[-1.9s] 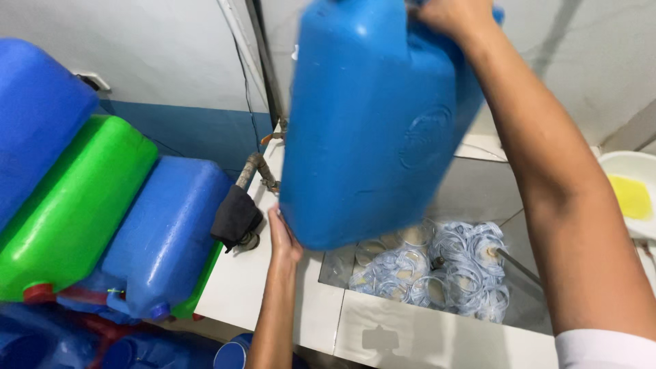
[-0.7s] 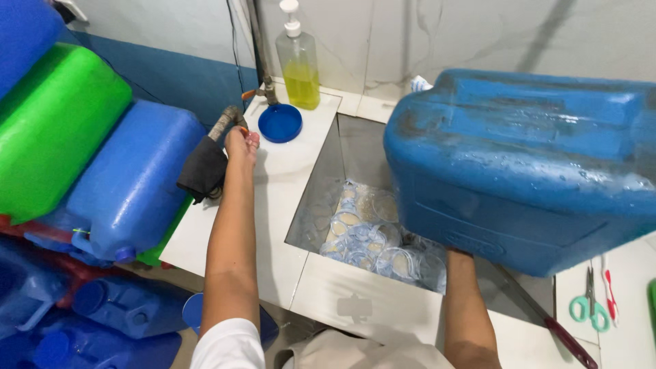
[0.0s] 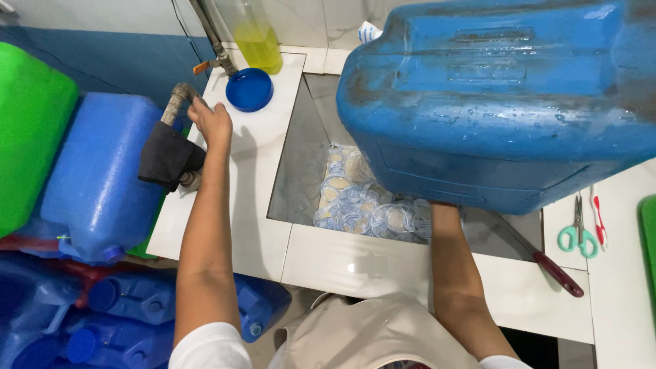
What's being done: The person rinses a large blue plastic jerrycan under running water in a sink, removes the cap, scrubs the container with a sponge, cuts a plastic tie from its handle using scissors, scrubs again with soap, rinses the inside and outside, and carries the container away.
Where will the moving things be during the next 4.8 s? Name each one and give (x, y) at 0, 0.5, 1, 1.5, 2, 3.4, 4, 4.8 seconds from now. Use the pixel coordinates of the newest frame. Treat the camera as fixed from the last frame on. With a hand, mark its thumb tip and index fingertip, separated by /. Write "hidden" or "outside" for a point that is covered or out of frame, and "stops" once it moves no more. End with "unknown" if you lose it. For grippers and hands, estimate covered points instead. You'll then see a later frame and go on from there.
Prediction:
large light-blue jerrycan: (502, 103) (502, 109) (497, 101) (454, 54) (456, 72) (370, 130) (343, 146) (362, 143)
round dark-blue cap: (249, 89) (249, 89) (249, 89) (249, 89) (249, 89) (245, 75) (385, 50) (359, 43)
orange valve lever: (208, 111) (213, 114) (223, 126) (214, 109) stops
left hand: (220, 99)/(191, 92) (230, 107)/(201, 94) (257, 142)/(233, 117) (279, 76)/(300, 65) (205, 69)/(204, 57) (351, 120)/(353, 108) (323, 147)/(320, 137) (321, 129)/(332, 116)
right hand: (429, 152)/(439, 131) (432, 152)/(440, 132) (429, 147)/(435, 128) (424, 103)/(429, 79) (519, 101)/(534, 81) (256, 76)/(237, 57) (368, 72)/(359, 68) (362, 62)/(353, 54)

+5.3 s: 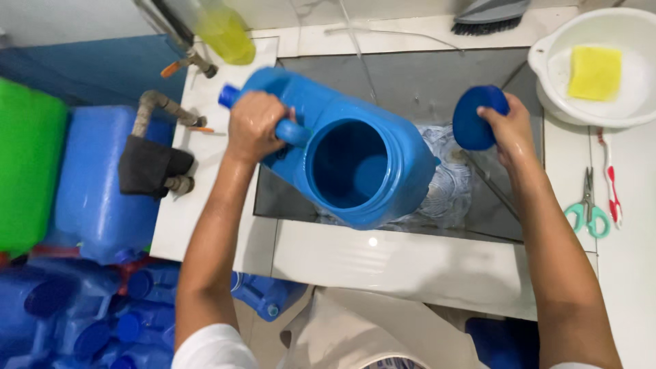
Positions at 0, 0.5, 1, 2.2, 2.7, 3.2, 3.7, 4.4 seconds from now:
large light-blue jerrycan: (338, 154) (338, 126) (346, 138) (364, 193) (376, 168) (396, 175) (400, 176) (137, 249)
round dark-blue cap: (479, 117) (478, 135) (489, 155) (505, 165) (527, 142) (453, 142) (461, 129) outside
left hand: (294, 111)/(279, 118) (289, 57)/(268, 70) (302, 47)/(284, 58) (364, 133)/(357, 133) (376, 116)/(372, 119) (394, 152)/(393, 143) (395, 154)/(395, 147) outside
right hand: (483, 110)/(490, 93) (474, 125)/(477, 111) (489, 146)/(493, 131) (505, 155)/(525, 138) (579, 130)/(571, 111) (430, 148)/(428, 112) (498, 116)/(513, 136) (307, 129)/(304, 120)

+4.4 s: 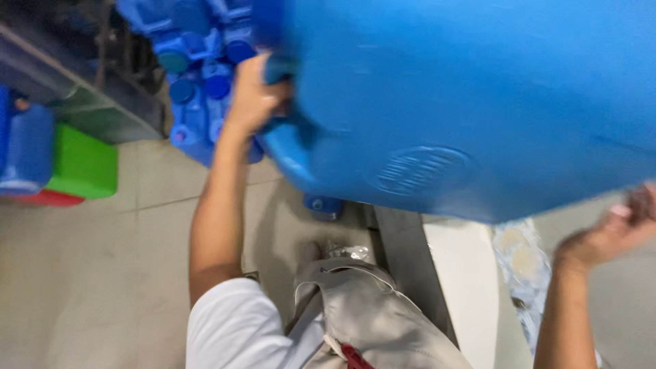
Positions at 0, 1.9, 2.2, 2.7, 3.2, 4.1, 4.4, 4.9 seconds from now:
large light-blue jerrycan: (461, 103) (260, 81) (260, 81) hidden hidden hidden hidden hidden
round dark-blue cap: (266, 23) (243, 128) (243, 128) hidden hidden hidden hidden hidden
royal-blue jerrycan with lid: (323, 205) (329, 197) (306, 191) (311, 134) outside (543, 261) (553, 265) (541, 306)
large plastic cap seal: hidden (338, 177) (323, 163) (362, 172) outside (624, 278) (636, 305) outside
small plastic spout seal: hidden hidden hidden hidden hidden (547, 178) (565, 183) (501, 240)
left hand: (293, 90)/(294, 81) (337, 189)/(328, 185) (308, 179)/(301, 174) (301, 64)/(291, 43) outside (612, 247)/(626, 228) (615, 263)/(624, 244) (552, 320)/(566, 311)
right hand: (607, 217)/(615, 209) (424, 167)/(437, 151) (393, 139)/(402, 121) (543, 225)/(550, 212) outside outside outside outside

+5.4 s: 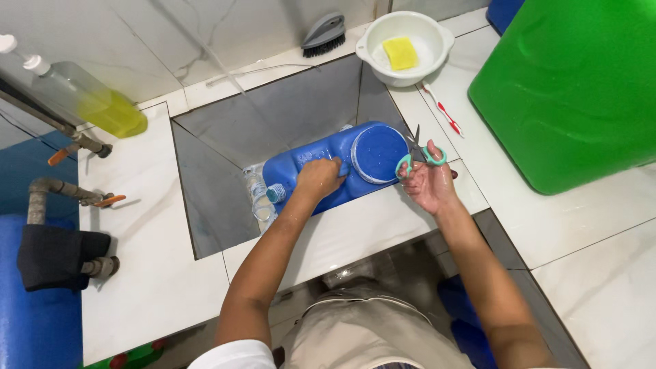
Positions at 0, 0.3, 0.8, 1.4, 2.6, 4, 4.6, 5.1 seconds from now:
royal-blue jerrycan with lid: (333, 170) (334, 171) (337, 169) (338, 168) (296, 153) (276, 154) (283, 153) (287, 148)
teal-handled scissors: (418, 155) (412, 157) (426, 130) (398, 114) (386, 79) (338, 157) (341, 149) (342, 157)
large plastic cap seal: (379, 158) (379, 158) (379, 158) (379, 158) (351, 112) hidden hidden hidden
left hand: (342, 178)/(334, 169) (342, 177)/(333, 169) (345, 176)/(335, 167) (347, 176)/(337, 169) (285, 135)/(271, 137) (266, 127)/(270, 129) (287, 130)/(290, 134) (293, 130)/(293, 133)
right hand: (430, 141)/(412, 168) (429, 141)/(401, 162) (421, 115)/(418, 125) (403, 127)/(405, 119) (383, 95)/(385, 88) (353, 145)/(337, 176) (344, 159)/(345, 150) (346, 164)/(346, 154)

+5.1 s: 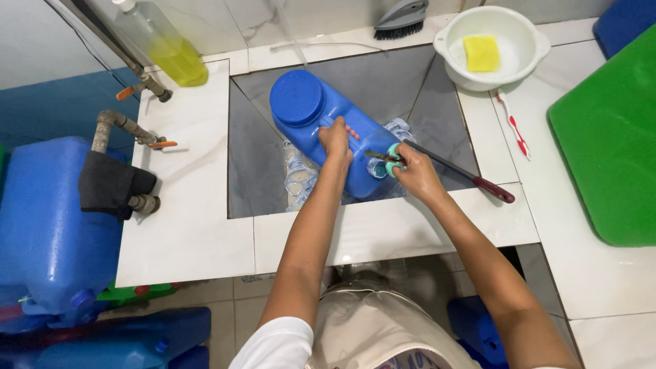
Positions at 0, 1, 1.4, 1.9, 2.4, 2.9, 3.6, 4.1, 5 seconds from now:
royal-blue jerrycan with lid: (333, 133) (360, 121) (360, 120) (371, 123) (359, 125) (364, 125) (340, 140) (317, 145) (310, 154)
teal-handled scissors: (390, 159) (412, 158) (391, 142) (486, 146) (498, 152) (511, 158) stops
yellow sponge: (481, 53) (481, 53) (481, 53) (481, 53) (470, 50) (360, 69) (332, 66) (298, 154) (359, 130)
small plastic spout seal: (377, 167) (377, 167) (391, 163) hidden hidden hidden hidden hidden hidden
left hand: (343, 117)/(343, 120) (384, 110)/(383, 115) (398, 101)/(395, 109) (387, 116)/(384, 119) (361, 109)/(347, 101) (370, 105)/(354, 104) (326, 133)/(308, 133) (271, 133)/(263, 149) (259, 142)/(253, 157)
right hand: (390, 165)/(393, 155) (408, 168)/(406, 160) (394, 150)/(399, 143) (484, 155)/(493, 167) (462, 52)/(473, 30) (367, 86)/(364, 69) (334, 66)/(337, 70) (308, 169)/(297, 156) (352, 131)/(360, 122)

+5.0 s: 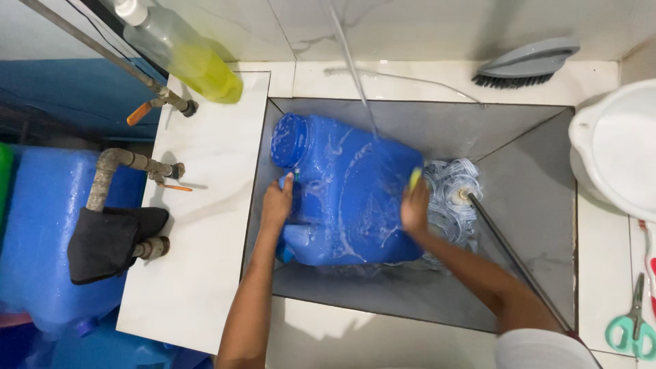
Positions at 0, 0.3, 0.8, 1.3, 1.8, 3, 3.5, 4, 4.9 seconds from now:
royal-blue jerrycan with lid: (348, 193) (349, 195) (362, 196) (404, 200) (383, 197) (348, 206) (362, 195) (367, 194) (347, 211)
yellow sponge: (415, 181) (339, 132) (366, 115) (438, 159) (376, 135) (425, 197) (516, 114) (451, 180) (444, 168)
left hand: (290, 173)/(282, 183) (289, 173)/(278, 182) (301, 181)/(304, 186) (398, 165)/(395, 154) (374, 173)/(368, 131) (289, 173)/(278, 161) (318, 156)/(304, 140) (330, 160)/(316, 141) (292, 179)/(281, 164)
right hand: (405, 178)/(419, 166) (343, 146)/(347, 126) (370, 136)/(375, 117) (434, 163)/(421, 170) (386, 127)/(394, 120) (414, 185)/(423, 188) (527, 140)/(526, 129) (552, 83)/(551, 80) (448, 159)/(452, 158)

